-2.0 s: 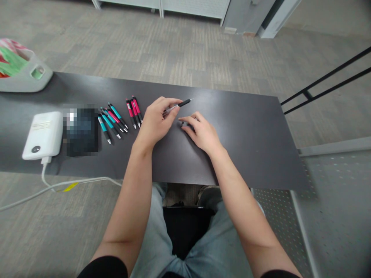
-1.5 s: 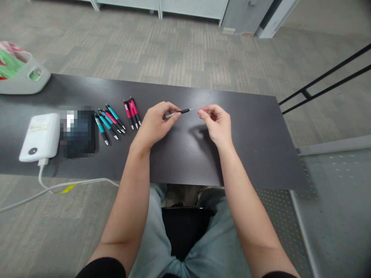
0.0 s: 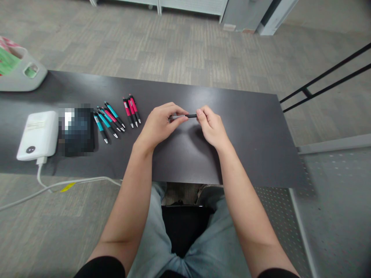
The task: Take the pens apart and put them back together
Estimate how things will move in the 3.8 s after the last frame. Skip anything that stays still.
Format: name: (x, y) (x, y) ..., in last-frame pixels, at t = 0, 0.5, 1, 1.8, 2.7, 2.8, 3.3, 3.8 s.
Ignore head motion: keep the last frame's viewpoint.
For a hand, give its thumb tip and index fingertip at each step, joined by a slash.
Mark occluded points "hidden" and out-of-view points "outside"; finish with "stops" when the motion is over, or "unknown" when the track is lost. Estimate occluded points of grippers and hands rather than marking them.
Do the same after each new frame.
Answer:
white pen with black grip: (185, 117) (187, 115) (187, 115) (194, 110) (208, 120) (209, 119) (268, 110) (268, 111)
left hand: (188, 118)/(188, 117) (186, 117)/(185, 118) (187, 116)/(187, 118) (187, 113)/(180, 101) (211, 105)/(200, 96) (213, 106)/(202, 95) (208, 118)/(204, 113) (209, 124)/(206, 121)
right hand: (195, 107)/(199, 120) (198, 104)/(203, 119) (199, 106)/(203, 120) (201, 112)/(205, 114) (202, 136)/(213, 130) (203, 136)/(213, 131) (265, 118)/(270, 120) (266, 119)/(272, 121)

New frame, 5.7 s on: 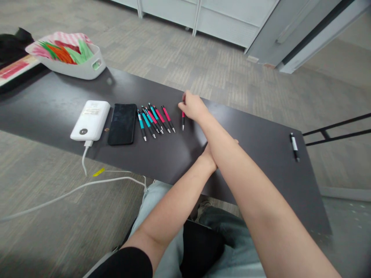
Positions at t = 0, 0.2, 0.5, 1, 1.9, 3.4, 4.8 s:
pink pen barrel: (184, 113) (198, 105) (271, 128) (273, 152) (268, 151) (270, 155) (267, 149)
black grip section of pink pen: (183, 123) (190, 117) (256, 122) (264, 138) (257, 140) (259, 141) (254, 136)
right hand: (181, 106)/(179, 100) (198, 95)/(204, 91) (269, 127)/(282, 131) (265, 142)/(249, 153) (247, 144)/(245, 145) (258, 142)/(238, 153) (252, 141)/(242, 145)

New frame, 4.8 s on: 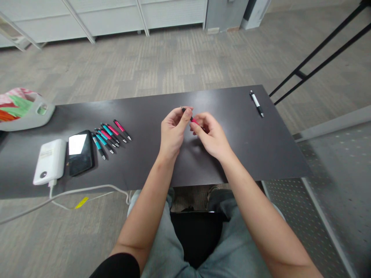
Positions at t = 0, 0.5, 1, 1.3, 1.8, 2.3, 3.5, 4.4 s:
pink pen barrel: (195, 122) (194, 122) (195, 123) (197, 125) (211, 125) (212, 126) (215, 127) (210, 134)
black grip section of pink pen: (187, 114) (187, 113) (187, 114) (181, 112) (169, 115) hidden (174, 127) (174, 127)
thin white ink refill: hidden hidden hidden (189, 119) (195, 117) (195, 119) (197, 121) (200, 129)
left hand: (194, 107)/(191, 111) (194, 107)/(190, 111) (193, 106)/(189, 111) (184, 103)/(181, 107) (174, 110)/(167, 110) (176, 124)/(173, 126) (181, 114)/(179, 118) (191, 128)/(197, 123)
right hand: (187, 119)/(193, 126) (188, 119)/(191, 125) (188, 120)/(191, 124) (187, 123)/(192, 124) (198, 123)/(203, 125) (198, 125)/(203, 127) (200, 126)/(205, 128) (196, 134)/(203, 132)

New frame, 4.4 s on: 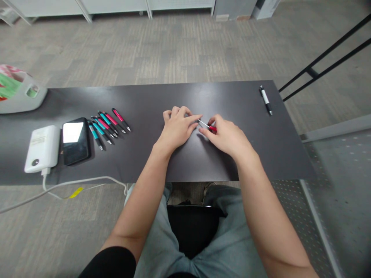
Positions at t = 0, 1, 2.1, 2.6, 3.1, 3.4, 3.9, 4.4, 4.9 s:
pink pen barrel: (213, 130) (211, 120) (216, 117) (213, 122) (213, 122) (215, 121) (241, 107) (227, 117) (214, 119)
thin white ink refill: (203, 124) (196, 124) (193, 122) (195, 127) stops
left hand: (195, 122)/(201, 117) (193, 122)/(197, 123) (190, 118)/(194, 119) (147, 98)/(146, 102) (155, 111)/(156, 110) (202, 122)/(206, 118) (206, 123)/(214, 123) (212, 107)/(204, 106) (217, 114)/(208, 110)
right hand: (200, 129)/(207, 127) (209, 123)/(208, 123) (217, 119)/(218, 119) (237, 119)/(241, 121) (229, 117)/(232, 120) (214, 125)/(218, 126) (233, 112)/(236, 111) (219, 122)/(223, 118) (212, 126)/(213, 122)

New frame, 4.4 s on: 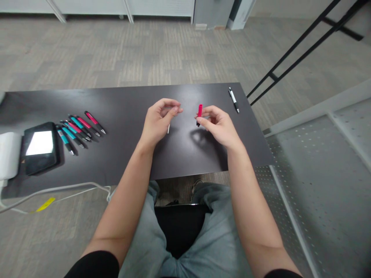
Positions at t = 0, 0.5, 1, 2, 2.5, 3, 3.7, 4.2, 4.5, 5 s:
pink pen barrel: (199, 115) (189, 118) (187, 120) (154, 111) (166, 118) (166, 117) (154, 114) (149, 112) (143, 115) (143, 116)
thin white ink refill: (169, 127) (169, 127) (169, 127) (197, 124) (185, 97) (164, 105) (147, 102) (147, 102) (144, 107) (145, 108)
small metal pen spring: (161, 118) (161, 118) (161, 118) (161, 118) (161, 118) (161, 118) (161, 118) (161, 118) (166, 117) (167, 111)
left hand: (183, 107)/(178, 106) (186, 112)/(181, 109) (190, 120)/(182, 111) (157, 115)/(157, 112) (171, 122)/(168, 119) (172, 120)/(169, 119) (158, 115)/(159, 116) (152, 113)/(152, 113) (145, 117)/(147, 116) (147, 117)/(148, 118)
right hand: (191, 120)/(197, 116) (187, 124)/(188, 121) (182, 125)/(184, 124) (200, 128)/(201, 129) (182, 105)/(193, 102) (158, 113)/(172, 110) (146, 105)/(160, 105) (154, 110)/(158, 108) (168, 117)/(164, 118) (168, 113)/(174, 115)

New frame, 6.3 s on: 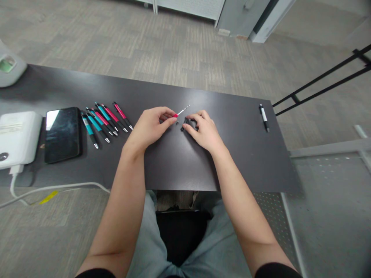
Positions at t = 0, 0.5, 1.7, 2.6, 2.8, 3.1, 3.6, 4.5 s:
black grip section of pink pen: (184, 125) (198, 110) (189, 116) (191, 119) (190, 120) (192, 119) (190, 122) (191, 119)
left hand: (178, 120)/(178, 120) (178, 119)/(178, 119) (181, 122)/(181, 121) (185, 122)/(184, 123) (185, 123)/(185, 124) (185, 123)/(185, 124) (186, 124)/(184, 124) (183, 122)/(184, 121)
right hand: (182, 125)/(185, 120) (194, 108)/(200, 106) (188, 118)/(195, 116) (189, 120)/(193, 117) (188, 116)/(195, 125) (185, 122)/(191, 121) (184, 120)/(192, 126) (185, 122)/(189, 119)

